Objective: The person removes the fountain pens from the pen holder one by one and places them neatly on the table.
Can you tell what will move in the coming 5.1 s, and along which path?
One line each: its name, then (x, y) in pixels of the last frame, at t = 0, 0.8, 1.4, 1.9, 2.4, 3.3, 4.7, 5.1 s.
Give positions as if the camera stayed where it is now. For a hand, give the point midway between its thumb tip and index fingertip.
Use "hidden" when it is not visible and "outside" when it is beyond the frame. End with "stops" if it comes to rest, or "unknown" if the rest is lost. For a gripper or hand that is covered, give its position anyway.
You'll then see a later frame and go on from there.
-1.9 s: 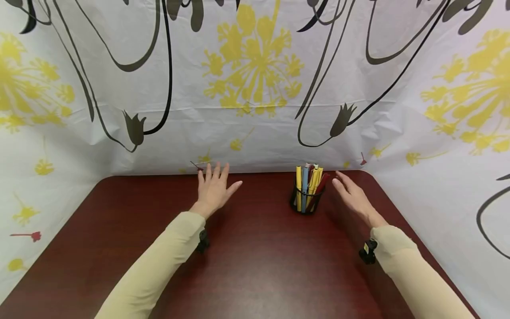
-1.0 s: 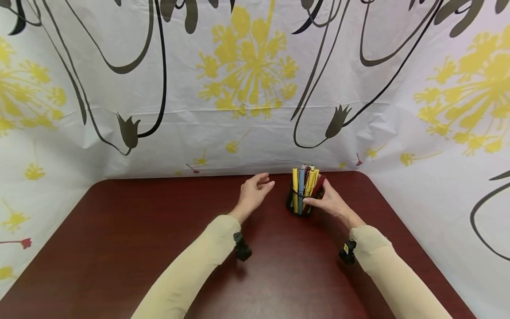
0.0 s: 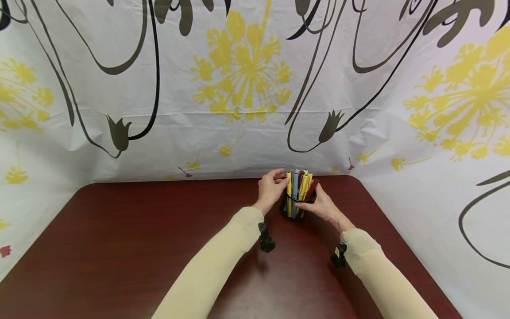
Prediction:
yellow fountain pen: (289, 195) (289, 195) (287, 189) (285, 176) (266, 171) (246, 204) (239, 211) (238, 212)
left hand: (292, 174) (295, 175) (293, 169) (284, 155) (264, 151) (252, 182) (246, 193) (245, 195)

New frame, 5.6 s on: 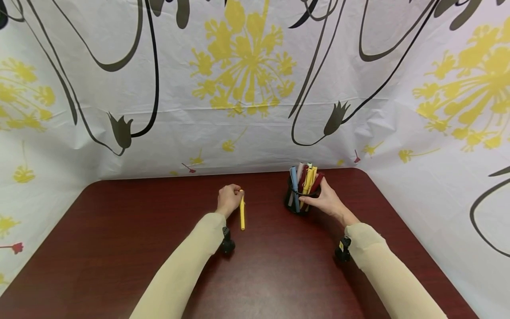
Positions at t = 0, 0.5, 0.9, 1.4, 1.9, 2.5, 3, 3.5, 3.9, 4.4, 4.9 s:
left hand: (247, 190) (247, 190) (247, 190) (245, 189) (270, 176) (295, 168) (299, 169) (300, 170) (301, 172) stops

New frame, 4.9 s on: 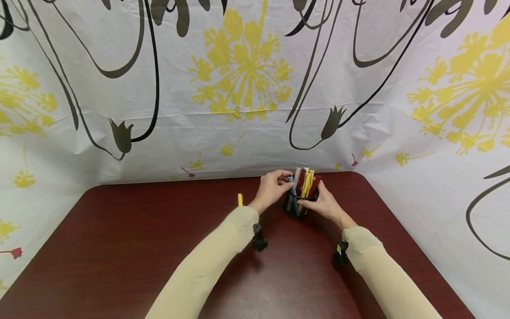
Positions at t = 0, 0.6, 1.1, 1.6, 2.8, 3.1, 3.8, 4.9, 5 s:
blue fountain pen: (294, 195) (295, 189) (279, 174) (238, 187) (226, 215) stops
left hand: (298, 178) (298, 171) (274, 154) (240, 162) (233, 193) stops

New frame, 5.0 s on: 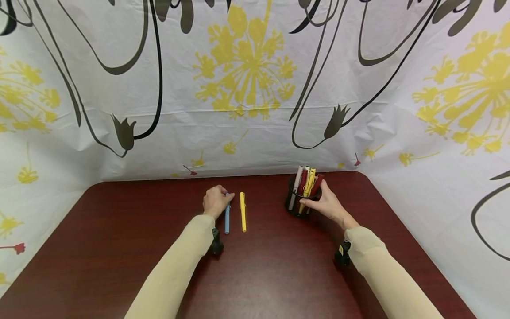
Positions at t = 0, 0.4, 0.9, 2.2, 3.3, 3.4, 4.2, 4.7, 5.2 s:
pale pink fountain pen: (296, 188) (296, 188) (296, 188) (295, 188) (296, 189) (296, 189) (295, 188) (293, 177) (281, 174)
left hand: (235, 195) (235, 194) (261, 182) (304, 167) (305, 168) (305, 169) (304, 169) (294, 154) (276, 151)

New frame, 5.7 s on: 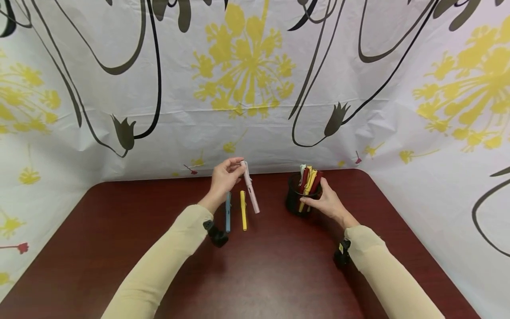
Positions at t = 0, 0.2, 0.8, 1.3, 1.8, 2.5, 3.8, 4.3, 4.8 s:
pale pink fountain pen: (251, 187) (237, 195) (216, 211) stops
left hand: (249, 163) (238, 170) (222, 188) (221, 192) (221, 194) (219, 194) (296, 177) (315, 174) (319, 172)

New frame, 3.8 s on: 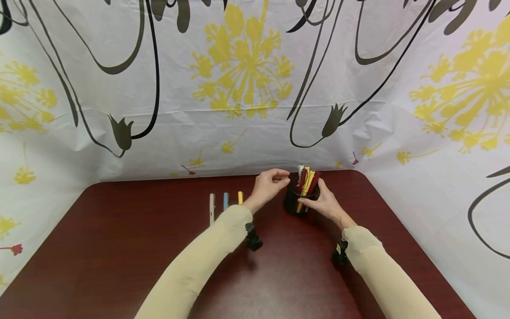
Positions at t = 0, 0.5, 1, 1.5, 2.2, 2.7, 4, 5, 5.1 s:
yellow fountain pen: (305, 191) (305, 191) (305, 191) (305, 193) (304, 193) (302, 194) (277, 169) (218, 190) (212, 193)
left hand: (294, 178) (313, 174) (317, 173) (318, 175) (316, 175) (314, 176) (275, 148) (224, 166) (218, 169)

